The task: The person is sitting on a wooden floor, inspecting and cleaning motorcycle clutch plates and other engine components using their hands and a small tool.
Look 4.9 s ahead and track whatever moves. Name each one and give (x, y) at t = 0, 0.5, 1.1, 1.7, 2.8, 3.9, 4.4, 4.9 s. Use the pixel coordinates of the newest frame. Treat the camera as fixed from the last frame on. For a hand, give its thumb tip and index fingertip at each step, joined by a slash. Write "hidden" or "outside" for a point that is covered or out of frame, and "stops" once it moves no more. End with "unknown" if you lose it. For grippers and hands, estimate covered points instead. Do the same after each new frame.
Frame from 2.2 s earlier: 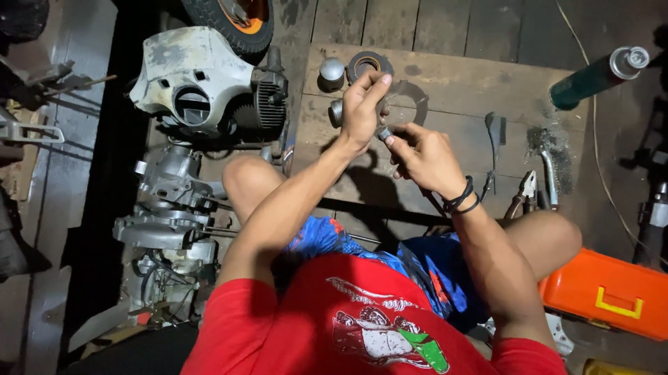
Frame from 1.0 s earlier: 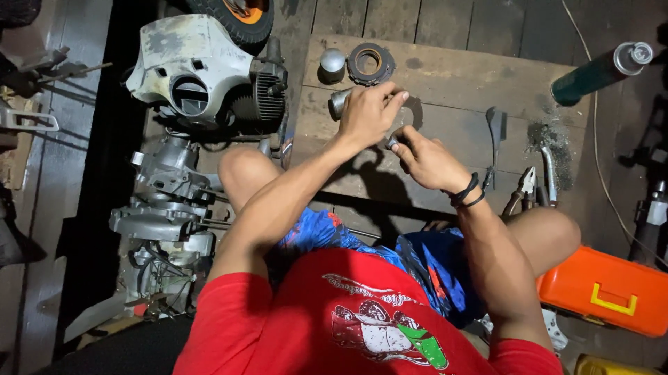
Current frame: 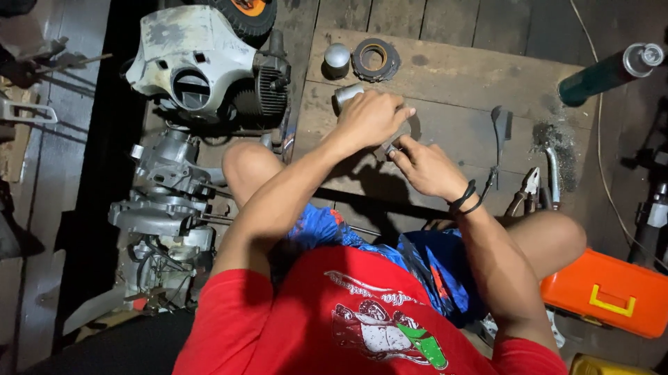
ring-shaped clutch plate: (397, 133) (402, 124) (404, 122) (404, 119) (409, 118) (409, 120) (411, 117) (406, 121)
left hand: (407, 113)/(399, 115) (414, 103)/(401, 114) (417, 102)/(403, 113) (415, 99)/(402, 112) (411, 95)/(399, 110) (414, 96)/(399, 112) stops
right hand: (396, 153)/(395, 154) (403, 147)/(405, 149) (405, 146)/(409, 151) (405, 147)/(401, 142) (404, 145)/(400, 142) (402, 149)/(405, 148) (402, 147)/(406, 147) (398, 151)/(404, 152)

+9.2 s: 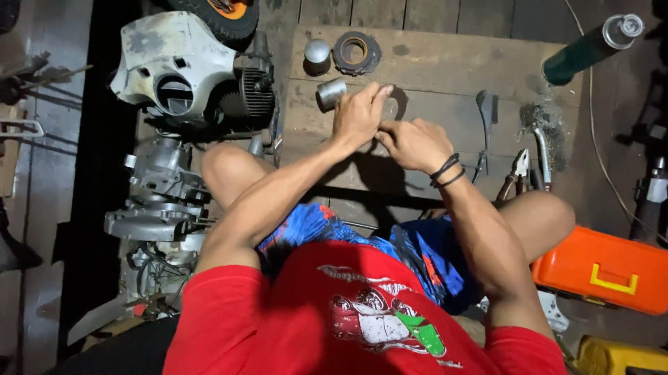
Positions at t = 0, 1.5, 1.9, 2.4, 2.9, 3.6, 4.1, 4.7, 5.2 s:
ring-shaped clutch plate: (387, 106) (403, 78) (412, 79) (394, 83) (386, 103) (393, 109) (416, 123) (380, 115) (388, 135)
flat metal file: hidden (439, 130) (442, 129) (462, 132) (432, 135) (435, 115) (455, 133) (455, 154) (453, 151)
left hand: (390, 90)/(376, 106) (403, 103)/(385, 46) (406, 114)/(394, 43) (389, 104)/(377, 55) (380, 86)/(388, 85) (378, 85)/(388, 90) (406, 121)/(404, 117) (384, 122)/(376, 120) (388, 142)/(385, 135)
right hand: (381, 134)/(380, 136) (429, 98)/(435, 105) (436, 98)/(445, 105) (483, 97)/(459, 106) (423, 135)/(435, 138) (430, 116)/(432, 115) (443, 124)/(443, 126) (477, 155)/(490, 151) (457, 172)/(466, 162)

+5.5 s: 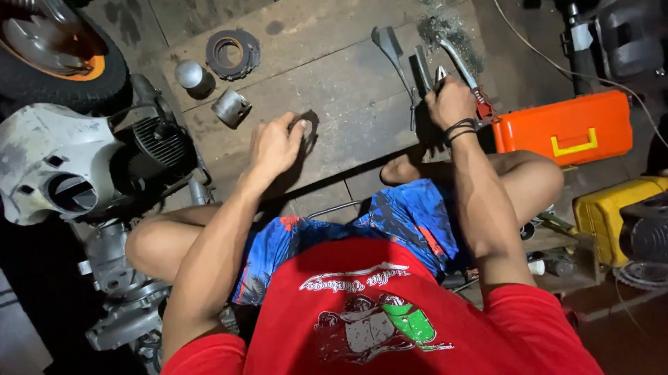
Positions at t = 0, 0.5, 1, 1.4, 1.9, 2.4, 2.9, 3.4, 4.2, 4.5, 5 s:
ring-shaped clutch plate: (307, 133) (305, 121) (289, 117) (277, 101) (208, 96) (179, 104) (210, 100) (285, 105) (267, 90) stops
flat metal file: (426, 75) (417, 88) stops
small wire brush: (413, 115) (412, 110) (381, 49) (306, 47) (235, 136) (234, 108) (185, 30) (244, 80) (252, 47) (257, 42) (245, 50)
left hand: (300, 124)/(299, 122) (293, 105)/(298, 117) (270, 94)/(282, 99) (265, 85)/(273, 92) (170, 73)/(191, 76) (147, 92)/(163, 94) (180, 90)/(191, 92) (264, 85)/(269, 89) (247, 75)/(251, 79) (255, 71)/(256, 80) (254, 73)/(255, 83)
right hand: (431, 95)/(445, 89) (408, 110)/(425, 104) (383, 51)/(390, 47) (311, 48)/(314, 45) (301, 83)/(307, 78) (263, 102)/(275, 95) outside (288, 73)/(296, 72) (303, 46)/(314, 47) (303, 43)/(324, 48) (297, 51)/(312, 53)

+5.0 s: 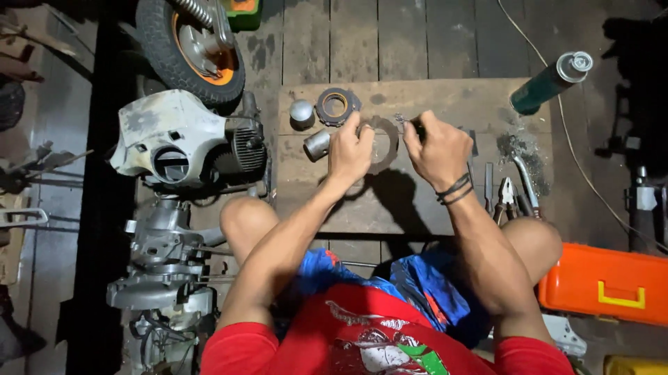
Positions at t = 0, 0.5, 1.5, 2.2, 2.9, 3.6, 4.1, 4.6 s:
ring-shaped clutch plate: (375, 146) (372, 147) (372, 147) (374, 142) (376, 139) (380, 145) (379, 158) (380, 161)
small wire brush: (407, 122) (407, 129) (382, 127) (409, 122) (395, 125) (436, 120) (405, 141) (405, 143)
left hand: (369, 129)/(364, 136) (366, 128)/(359, 137) (376, 128)/(368, 137) (366, 125)/(365, 132) (369, 124)/(376, 124) (367, 121)/(373, 126) (373, 126)/(377, 136) (379, 136)/(381, 145)
right hand: (410, 125)/(419, 131) (406, 130)/(417, 131) (392, 132)/(408, 135) (408, 123)/(422, 130) (398, 129)/(407, 132) (434, 121)/(436, 117) (411, 136)/(407, 134) (412, 139)/(412, 138)

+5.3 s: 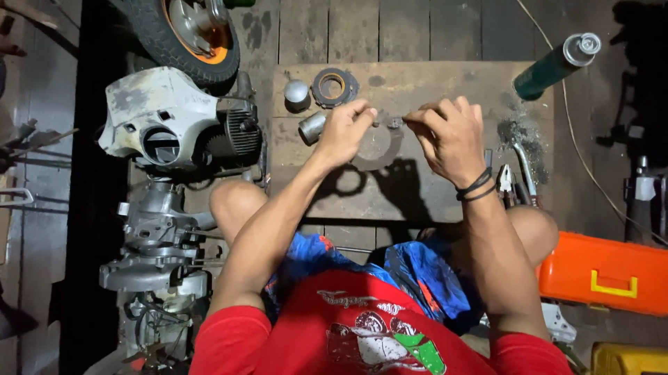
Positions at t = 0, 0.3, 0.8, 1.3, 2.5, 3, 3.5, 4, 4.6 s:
ring-shaped clutch plate: (374, 142) (370, 139) (373, 140) (376, 144) (374, 154) (375, 146) (374, 151) (375, 150) (379, 155)
small wire brush: (403, 122) (403, 121) (401, 118) (399, 120) (412, 128) (424, 123) (418, 123) (413, 121) (420, 124)
left hand: (372, 113)/(373, 125) (369, 109)/(370, 121) (374, 114)/(375, 124) (375, 118)/(377, 128) (379, 126)/(375, 138) (376, 120)/(373, 130) (378, 123)/(372, 133) stops
right hand: (411, 121)/(409, 121) (412, 120)/(409, 119) (409, 117)/(409, 116) (407, 119)/(407, 118) (407, 130)/(409, 125) (420, 122)/(424, 113) (413, 125)/(425, 122) stops

